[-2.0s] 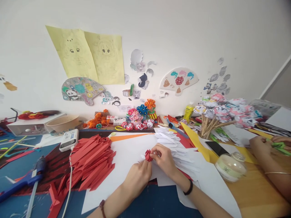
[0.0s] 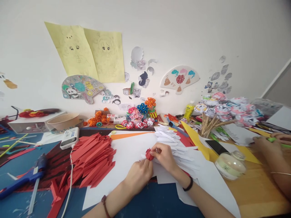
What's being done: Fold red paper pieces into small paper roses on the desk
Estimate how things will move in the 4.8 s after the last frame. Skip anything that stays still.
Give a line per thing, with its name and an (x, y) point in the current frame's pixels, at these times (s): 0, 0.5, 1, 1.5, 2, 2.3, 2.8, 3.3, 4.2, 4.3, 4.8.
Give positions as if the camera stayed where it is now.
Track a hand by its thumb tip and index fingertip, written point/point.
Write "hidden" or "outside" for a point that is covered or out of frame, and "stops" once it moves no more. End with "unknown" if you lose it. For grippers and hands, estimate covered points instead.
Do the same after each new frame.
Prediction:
red paper rose with white petals: (149, 155) (149, 155) (149, 153) (148, 153) (146, 151) stops
left hand: (147, 166)/(148, 172) (150, 167)/(149, 173) (146, 158)/(143, 159) (145, 163)/(145, 167) (142, 158)/(141, 162) (145, 154)/(143, 150) (145, 154)/(144, 153) (143, 153)/(143, 155) (144, 155)/(144, 154) stops
right hand: (151, 151)/(151, 154) (152, 150)/(151, 153) (150, 149)/(151, 153) (150, 148)/(151, 150) (150, 160)/(155, 159) (152, 155)/(153, 158) (151, 155)/(153, 162) (149, 155)/(148, 158) (150, 156)/(150, 162) stops

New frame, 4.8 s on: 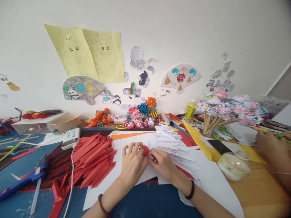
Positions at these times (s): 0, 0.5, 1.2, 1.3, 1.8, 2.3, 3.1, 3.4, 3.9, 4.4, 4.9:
left hand: (145, 155)/(145, 153) (143, 152)/(144, 153) (144, 153)/(142, 156) (144, 154)/(143, 155) (142, 153)/(142, 153) (142, 152)/(143, 153) (143, 152)/(145, 152) (144, 152)/(146, 151) (143, 151)/(145, 151) (144, 152)/(147, 152) (140, 149)/(141, 153)
right hand: (150, 156)/(151, 160) (149, 154)/(148, 156) (149, 155)/(150, 158) (148, 155)/(150, 158) (147, 156)/(149, 161) (147, 156)/(150, 162) (148, 155)/(149, 159) (149, 155)/(150, 159) (148, 154)/(149, 159) (149, 154)/(147, 154) (149, 157)/(146, 159)

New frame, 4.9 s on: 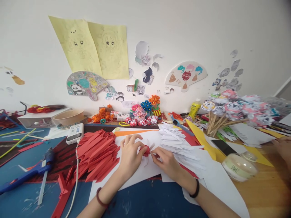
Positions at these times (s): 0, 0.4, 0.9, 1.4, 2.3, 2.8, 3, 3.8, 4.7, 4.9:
red paper rose with white petals: (146, 151) (146, 151) (146, 151) (147, 150) (148, 151) (148, 155) (147, 156) (149, 153) stops
left hand: (145, 146)/(145, 150) (145, 146)/(144, 151) (145, 146)/(144, 151) (146, 148)/(143, 150) (147, 151)/(146, 153) (148, 150)/(147, 154) (146, 150)/(144, 154) (147, 159)/(146, 149) stops
right hand: (153, 155)/(151, 157) (154, 155)/(152, 157) (154, 154)/(153, 156) (156, 151)/(153, 152) (154, 155)/(159, 156) (151, 159)/(154, 166) (151, 161)/(154, 168) (156, 157)/(154, 155) (149, 161)/(149, 151) (150, 160)/(149, 151)

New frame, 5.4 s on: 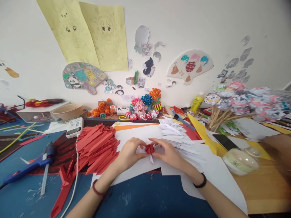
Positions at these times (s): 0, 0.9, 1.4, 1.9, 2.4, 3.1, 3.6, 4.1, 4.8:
red paper rose with white petals: (150, 149) (150, 142) (152, 141) (152, 142) (154, 144) (151, 146) (151, 147) (151, 146) (152, 146)
left hand: (146, 154)/(147, 148) (144, 146)/(144, 151) (148, 148)/(147, 153) (148, 147)/(146, 154) (149, 149)/(147, 155) (146, 146)/(145, 147) (147, 151)/(147, 146) (148, 150)/(148, 148) (151, 152)/(144, 154)
right hand: (152, 153)/(149, 139) (150, 147)/(153, 149) (151, 142)/(153, 145) (153, 143)/(154, 146) (155, 143)/(157, 146) (153, 147)/(152, 149) (152, 152)/(151, 144) stops

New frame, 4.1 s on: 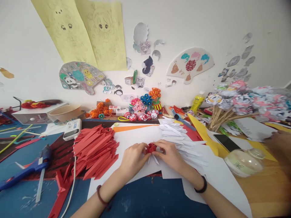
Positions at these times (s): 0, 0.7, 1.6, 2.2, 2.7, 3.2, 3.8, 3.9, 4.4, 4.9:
left hand: (149, 153)/(148, 150) (151, 155)/(144, 157) (147, 162)/(147, 164) (146, 161)/(147, 165) (146, 161)/(147, 164) (153, 161)/(148, 158) (145, 156)/(144, 158) (145, 157)/(145, 158) (146, 157)/(146, 160) (146, 160)/(148, 161)

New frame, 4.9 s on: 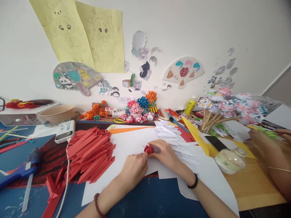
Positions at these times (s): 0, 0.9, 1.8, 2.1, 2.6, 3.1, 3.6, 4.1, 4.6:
left hand: (143, 161)/(145, 162) (145, 157)/(143, 153) (144, 160)/(145, 162) (144, 160)/(145, 162) (141, 155)/(142, 157) (144, 154)/(147, 154) (145, 154)/(148, 153) (146, 157)/(146, 159) (145, 159)/(145, 163)
right hand: (148, 152)/(148, 144) (152, 156)/(147, 141) (151, 155)/(148, 141) (149, 159)/(146, 145) (151, 157)/(149, 145) (150, 157)/(149, 150) (149, 159)/(146, 149) (150, 157)/(146, 146) (153, 156)/(146, 147)

